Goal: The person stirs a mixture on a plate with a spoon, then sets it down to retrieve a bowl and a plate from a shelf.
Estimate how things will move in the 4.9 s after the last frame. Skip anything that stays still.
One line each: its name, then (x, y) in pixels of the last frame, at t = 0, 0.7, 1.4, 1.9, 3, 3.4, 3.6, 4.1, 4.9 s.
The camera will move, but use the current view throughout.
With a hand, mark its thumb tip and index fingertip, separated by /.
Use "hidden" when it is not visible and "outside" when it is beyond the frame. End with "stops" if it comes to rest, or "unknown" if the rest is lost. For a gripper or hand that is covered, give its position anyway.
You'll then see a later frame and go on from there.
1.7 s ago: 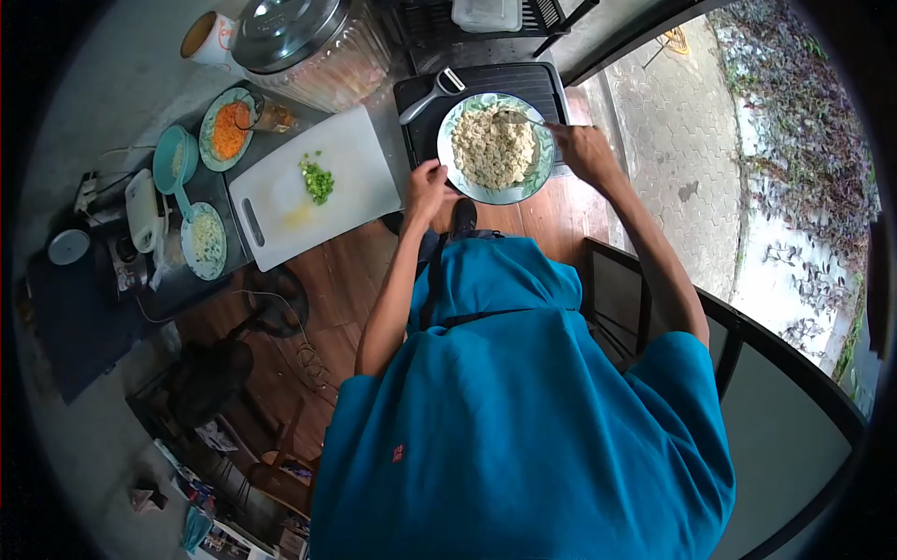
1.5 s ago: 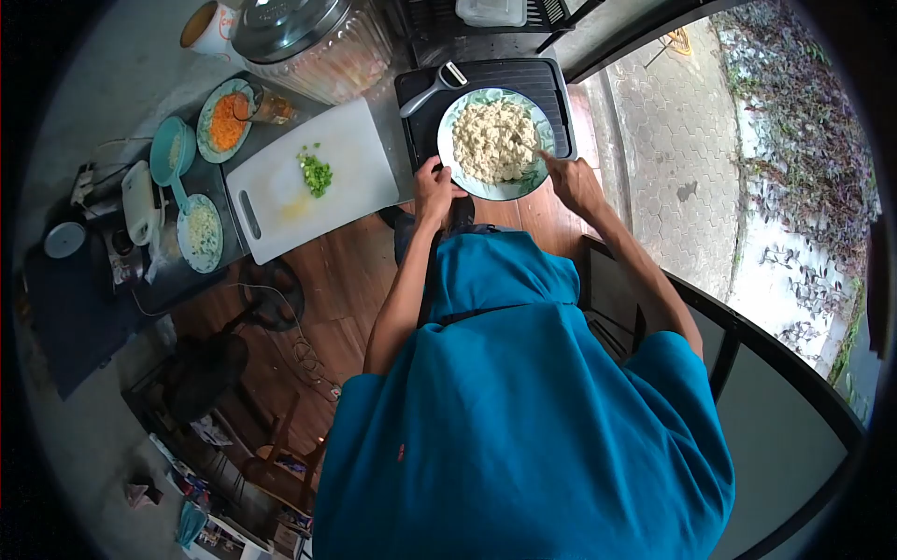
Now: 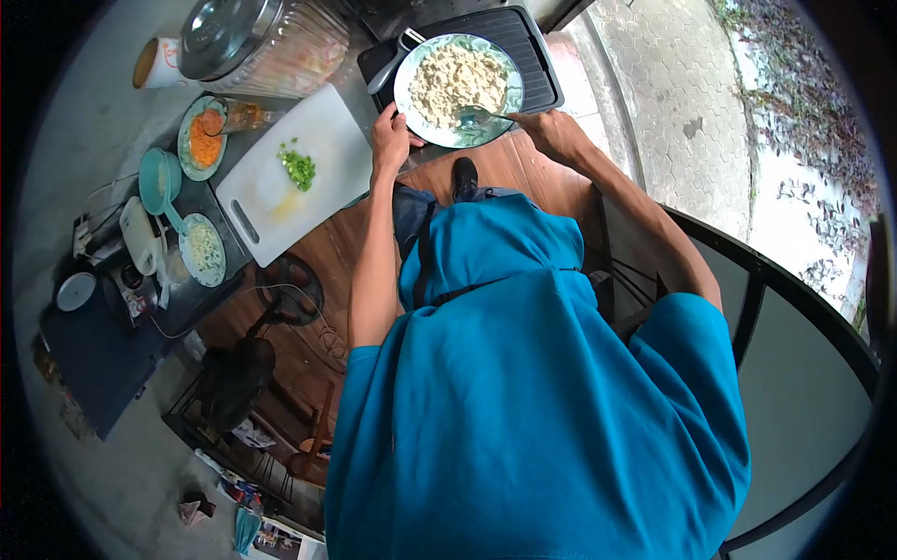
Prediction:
metal spoon: (498, 116) (496, 101) (473, 124) (498, 92) (507, 97) (511, 102) (517, 95) (510, 93) (519, 78)
left hand: (403, 113)/(402, 103) (418, 133)/(417, 128) (429, 140)/(429, 137) (422, 138)/(423, 135) (424, 138)/(424, 136) (432, 138)/(430, 135) stops
right hand: (529, 126)/(510, 112) (525, 120)/(512, 107) (509, 141)/(488, 120) (519, 108)/(512, 99) (527, 122)/(517, 106) (527, 126)/(519, 107) (533, 118)/(526, 100) (535, 122)/(524, 103) (535, 102)/(525, 84)

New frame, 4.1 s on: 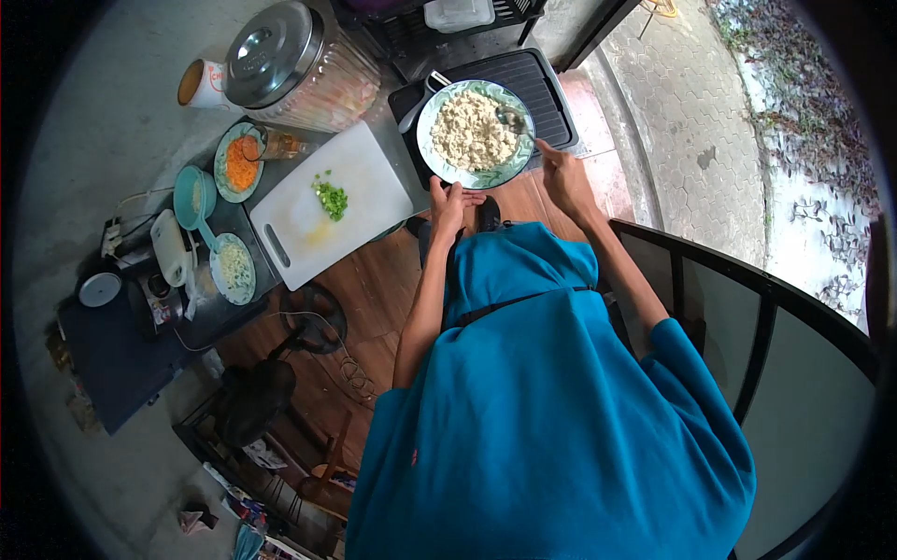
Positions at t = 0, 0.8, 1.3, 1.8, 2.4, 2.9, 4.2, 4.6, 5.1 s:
metal spoon: (527, 133) (535, 119) (520, 109) (509, 128) (510, 106) (503, 125) (506, 105) (484, 135) (508, 123)
left hand: (457, 180)/(456, 177) (456, 179)/(454, 178) (437, 174)/(439, 169) (431, 169)/(434, 162) (432, 166)/(427, 156) (433, 171)/(423, 161) (421, 160)/(418, 147) (422, 162)/(418, 150) (434, 170)/(431, 162)
right hand: (550, 160)/(540, 143) (550, 141)/(541, 125) (541, 130)/(527, 107) (539, 150)/(517, 125) (543, 125)/(523, 105) (540, 136)/(514, 120) (525, 105)/(515, 100) (520, 138)/(494, 129) (541, 141)/(521, 125)

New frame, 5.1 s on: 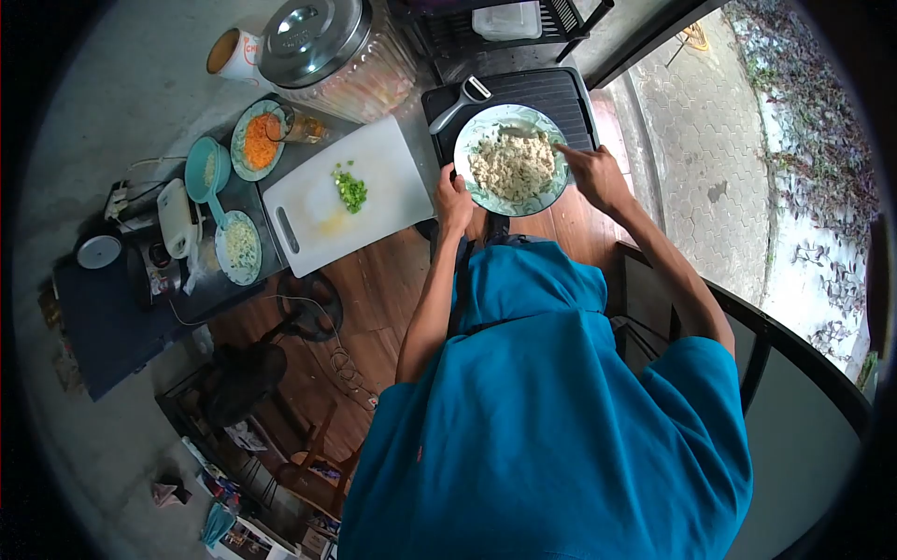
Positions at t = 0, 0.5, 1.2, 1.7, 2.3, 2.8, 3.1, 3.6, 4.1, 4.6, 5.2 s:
green-patterned plate of crumbly white mixture: (512, 160) (508, 154) (510, 153) (507, 149) stops
metal spoon: (542, 140) (541, 163) (534, 141) (549, 144) (549, 151) (547, 151) (554, 132) (551, 118) (542, 124) (529, 151) (527, 136)
left hand: (460, 175)/(457, 166) (476, 191)/(468, 183) (480, 191)/(468, 176) (484, 192)/(474, 180) (487, 192)/(476, 178) (487, 190)/(475, 179) (487, 193)/(486, 186) (478, 187)/(463, 173) stops
right hand: (572, 162)/(555, 144) (558, 186)/(545, 163) (555, 156)/(541, 143) (576, 168)/(563, 154) (571, 162)/(558, 153) (563, 163)/(565, 165) (573, 150)/(565, 141) (572, 136)/(568, 129) (563, 140)/(554, 129) (563, 175)/(540, 151) (547, 152)/(535, 138)

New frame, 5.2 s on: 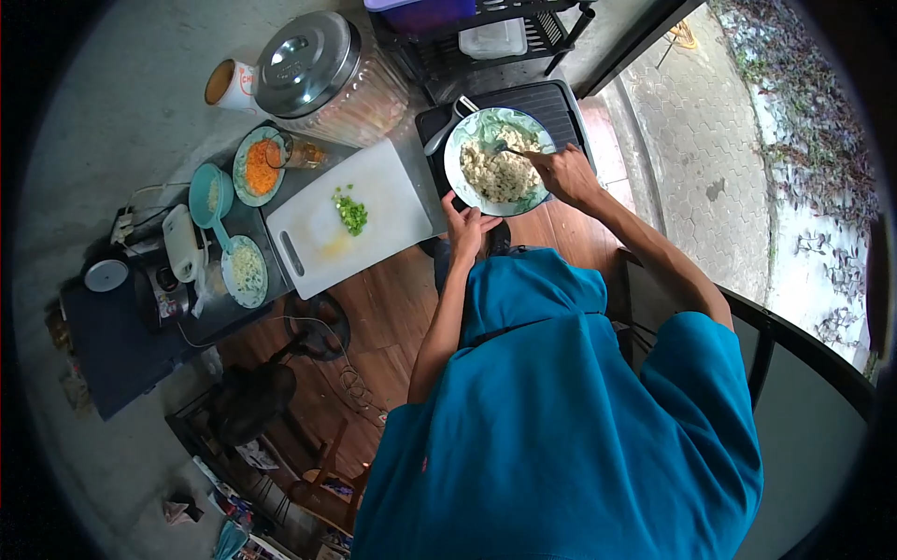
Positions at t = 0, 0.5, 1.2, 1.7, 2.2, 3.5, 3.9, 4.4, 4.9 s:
metal spoon: (519, 153) (535, 156) (539, 145) (541, 159) (553, 157) (531, 172) (542, 163) (546, 133) (513, 118)
left hand: (477, 207)/(460, 191) (487, 210)/(458, 195) (475, 208)/(462, 195) (494, 207)/(493, 197) (473, 202)/(456, 191) (479, 206)/(464, 188) (477, 205)/(458, 188) (468, 199)/(451, 175) (454, 184)/(441, 163)
right hand: (539, 167)/(527, 154) (554, 174)/(548, 169) (564, 175)/(551, 152) (560, 197)/(557, 167) (569, 185)/(567, 162) (552, 186)/(552, 185) (567, 184)/(556, 171) (563, 145)/(563, 145) (531, 125)/(522, 118)

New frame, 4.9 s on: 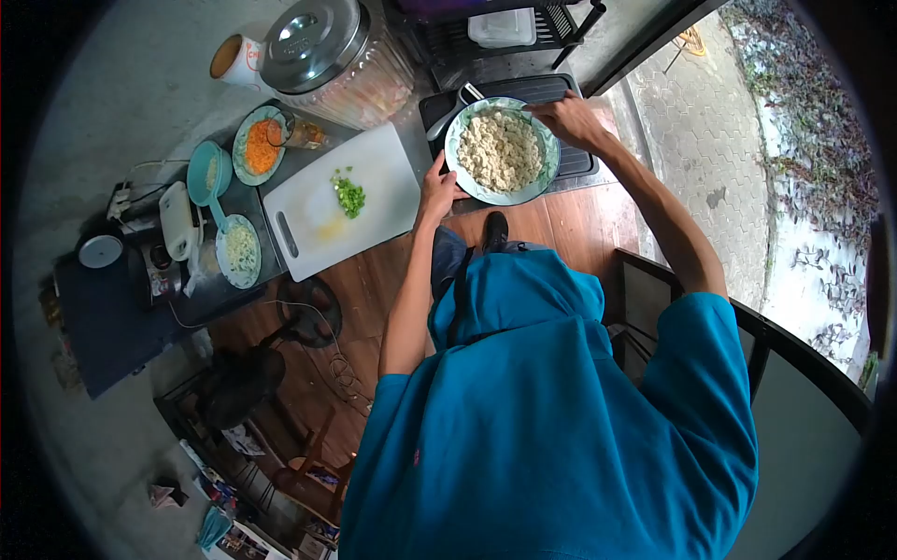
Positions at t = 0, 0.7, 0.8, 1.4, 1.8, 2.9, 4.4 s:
metal spoon: (519, 108) (522, 133) (519, 133) (525, 139) (533, 141) (507, 167) (530, 176)
left hand: (455, 170)/(443, 150) (448, 161)/(445, 152) (448, 159)/(445, 150) (449, 157)/(448, 149) (456, 163)/(456, 158) (470, 178)/(466, 168) (469, 178)/(468, 169)
right hand: (536, 115)/(527, 108) (538, 132)/(546, 135) (534, 131)/(544, 134) (547, 146)/(546, 145) (556, 144)/(556, 148) (527, 176)/(527, 175) (551, 191)/(542, 181)

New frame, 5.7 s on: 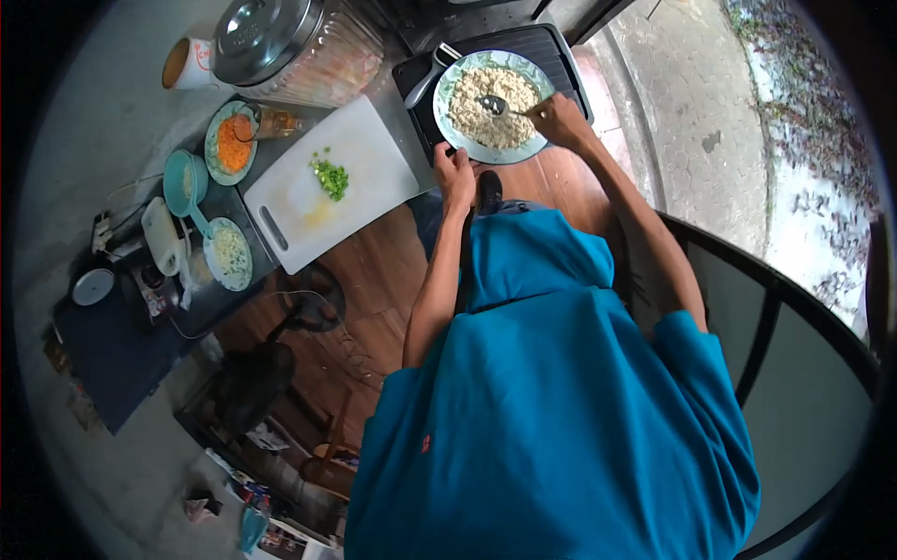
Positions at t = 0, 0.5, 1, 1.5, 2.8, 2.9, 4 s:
metal spoon: (513, 112) (516, 53) (526, 94) (512, 95) (517, 104) (517, 105) (531, 85)
left hand: (462, 148)/(458, 143) (445, 136)/(441, 126) (435, 133)/(433, 123) (434, 126)/(431, 116) (444, 135)/(438, 126) stops
right hand: (535, 118)/(528, 116) (543, 55)/(532, 50) (559, 110)/(538, 94) (551, 107)/(530, 94) (535, 104)/(543, 105) (538, 107)/(546, 110) (554, 78)/(551, 79)

